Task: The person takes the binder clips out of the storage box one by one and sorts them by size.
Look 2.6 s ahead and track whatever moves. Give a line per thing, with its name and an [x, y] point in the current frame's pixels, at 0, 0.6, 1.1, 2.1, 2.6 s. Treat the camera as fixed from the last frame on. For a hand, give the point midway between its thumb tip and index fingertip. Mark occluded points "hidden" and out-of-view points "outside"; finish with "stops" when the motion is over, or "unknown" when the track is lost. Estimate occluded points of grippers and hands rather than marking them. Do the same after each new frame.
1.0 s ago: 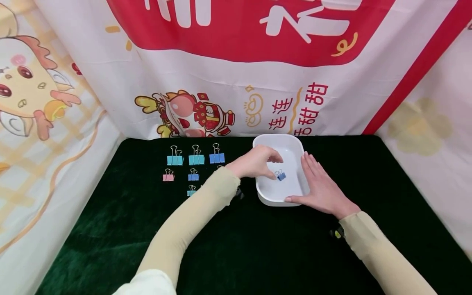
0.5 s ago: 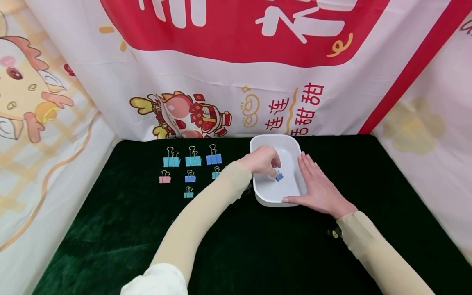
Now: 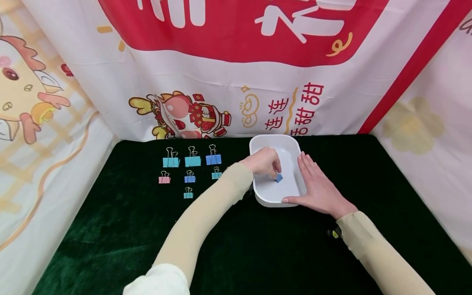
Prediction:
small blue binder clip: [279, 178] [281, 179] [274, 171] [202, 170] [166, 189]
left hand: [274, 176] [275, 177] [272, 170] [198, 170] [163, 185]

